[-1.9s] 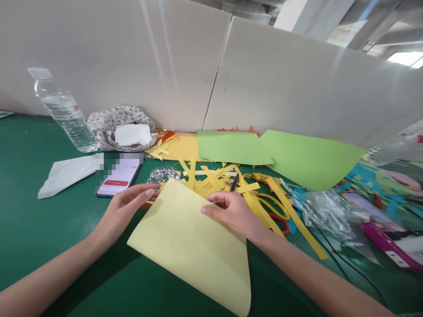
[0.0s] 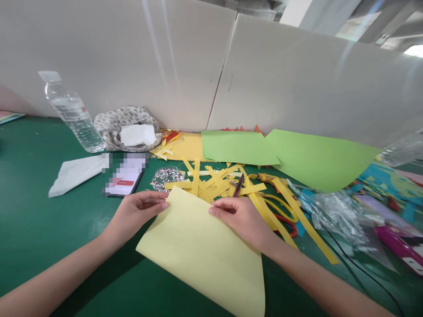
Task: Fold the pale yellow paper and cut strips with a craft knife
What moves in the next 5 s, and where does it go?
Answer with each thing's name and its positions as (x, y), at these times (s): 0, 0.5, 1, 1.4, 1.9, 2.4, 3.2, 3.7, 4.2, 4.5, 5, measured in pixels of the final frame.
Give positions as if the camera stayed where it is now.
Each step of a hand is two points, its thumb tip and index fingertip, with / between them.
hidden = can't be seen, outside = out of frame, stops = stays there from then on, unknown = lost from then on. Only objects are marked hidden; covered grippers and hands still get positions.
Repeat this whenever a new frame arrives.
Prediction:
pale yellow paper sheet: (205, 251) (204, 251) (204, 252) (204, 251) (203, 253) (203, 237) (201, 237) (201, 221) (197, 208) (197, 203) (202, 191)
left hand: (169, 203)/(168, 197) (169, 203)/(169, 198) (168, 202)/(167, 199) (168, 203)/(166, 200) (169, 202)/(168, 201) (170, 206)/(170, 201) (171, 207)/(171, 203) (173, 205)/(177, 203) (170, 201)/(167, 215) (173, 208)/(173, 218) (176, 212)/(167, 225)
right hand: (210, 208)/(210, 216) (211, 208)/(209, 215) (210, 208)/(209, 216) (211, 209)/(207, 210) (212, 211)/(210, 218) (218, 200)/(215, 205) (217, 201)/(214, 207) (221, 191)/(218, 195) (223, 189)/(221, 194) (223, 189)/(222, 193) (229, 186)/(228, 191)

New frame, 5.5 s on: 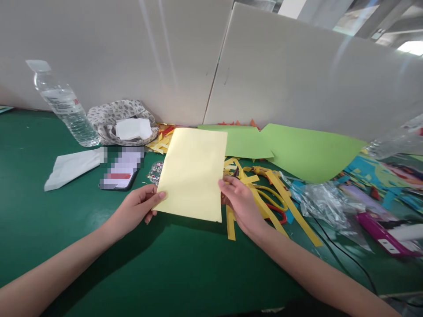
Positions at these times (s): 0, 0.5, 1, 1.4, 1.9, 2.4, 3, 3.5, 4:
pale yellow paper sheet: (193, 173) (188, 169) (189, 171) (191, 175) (172, 188) (171, 196) (174, 194) (181, 193) (185, 191)
left hand: (168, 194)/(157, 204) (166, 190)/(152, 201) (166, 191)/(158, 202) (167, 194)/(156, 199) (150, 174)/(154, 171) (139, 164)/(137, 169) (140, 166)/(137, 173) (140, 165)/(143, 173) (138, 165)/(141, 173)
right hand: (218, 181)/(218, 180) (209, 193)/(208, 191) (210, 190)/(209, 192) (212, 189)/(210, 190) (200, 205)/(207, 211) (201, 209)/(208, 214) (205, 205)/(209, 211) (216, 202)/(214, 203) (224, 195)/(220, 196)

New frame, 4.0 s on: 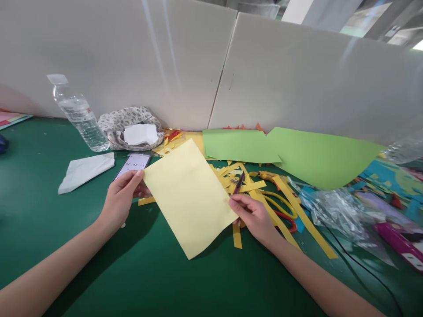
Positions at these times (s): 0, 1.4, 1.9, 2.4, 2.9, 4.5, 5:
pale yellow paper sheet: (189, 197) (186, 196) (190, 188) (193, 181) (205, 174) (182, 216) (181, 221)
left hand: (144, 172)/(147, 179) (163, 189)/(156, 205) (166, 192)/(158, 208) (172, 203)/(157, 225) (181, 221)/(164, 245) (146, 175)/(148, 190) (135, 172)/(125, 195)
right hand: (229, 202)/(225, 203) (221, 206)/(220, 207) (224, 203)/(225, 202) (226, 202)/(226, 203) (236, 202)/(233, 202) (223, 218)/(220, 222) (222, 221)/(220, 224)

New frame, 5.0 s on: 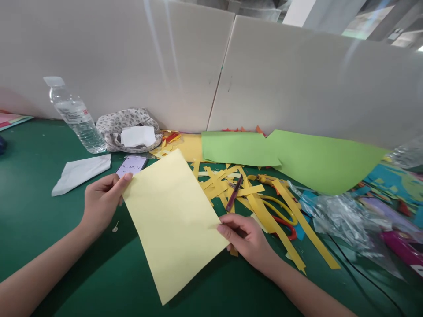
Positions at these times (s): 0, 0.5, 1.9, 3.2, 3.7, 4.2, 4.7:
pale yellow paper sheet: (174, 225) (186, 187) (213, 192) (214, 229) (217, 233) (217, 231) (211, 235)
left hand: (128, 173)/(117, 198) (175, 237)/(167, 261) (203, 240)/(202, 200) (199, 231)/(213, 231) (204, 246)/(203, 246) (205, 248)/(200, 242) (199, 234)/(191, 229)
right hand: (217, 226)/(215, 229) (224, 211)/(224, 216) (215, 254)/(210, 243) (213, 222)/(216, 201) (213, 222)/(216, 202) (211, 224)/(215, 202) (209, 226)/(206, 209)

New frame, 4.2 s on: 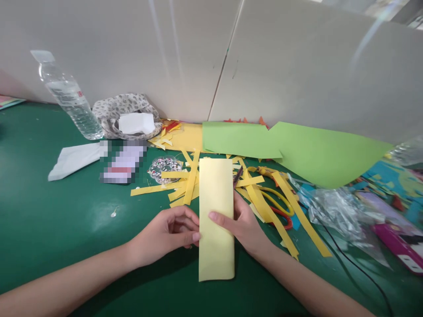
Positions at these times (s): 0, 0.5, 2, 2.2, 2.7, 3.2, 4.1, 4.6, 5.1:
pale yellow paper sheet: (216, 219) (210, 223) (214, 215) (215, 215) (231, 200) (223, 186) (228, 183) stops
left hand: (204, 234)/(198, 229) (198, 221)/(190, 216) (202, 222)/(197, 224) (202, 221)/(196, 223) (207, 241)/(202, 237) (200, 226)/(196, 224) (198, 233)/(198, 221) (198, 229)/(196, 218) (198, 231)/(192, 217)
right hand: (210, 212)/(214, 192) (208, 214)/(205, 198) (208, 211)/(214, 192) (207, 211)/(214, 192) (225, 196)/(233, 183) (206, 220)/(213, 197) (209, 214)/(217, 192) stops

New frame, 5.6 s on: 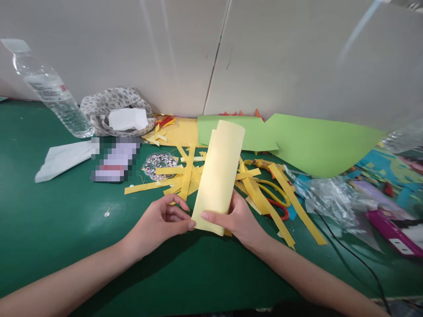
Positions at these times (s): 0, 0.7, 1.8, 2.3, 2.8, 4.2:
pale yellow paper sheet: (219, 179) (218, 178) (197, 170) (215, 147) (205, 170) (193, 178)
left hand: (196, 222)/(185, 211) (196, 219)/(186, 211) (187, 204)/(167, 203) (183, 203)/(163, 204) (188, 212)/(185, 209) (179, 197)/(178, 198)
right hand: (203, 212)/(209, 188) (202, 210)/(209, 187) (204, 201)/(205, 185) (202, 207)/(199, 203) (200, 212)/(198, 202) (204, 204)/(203, 193)

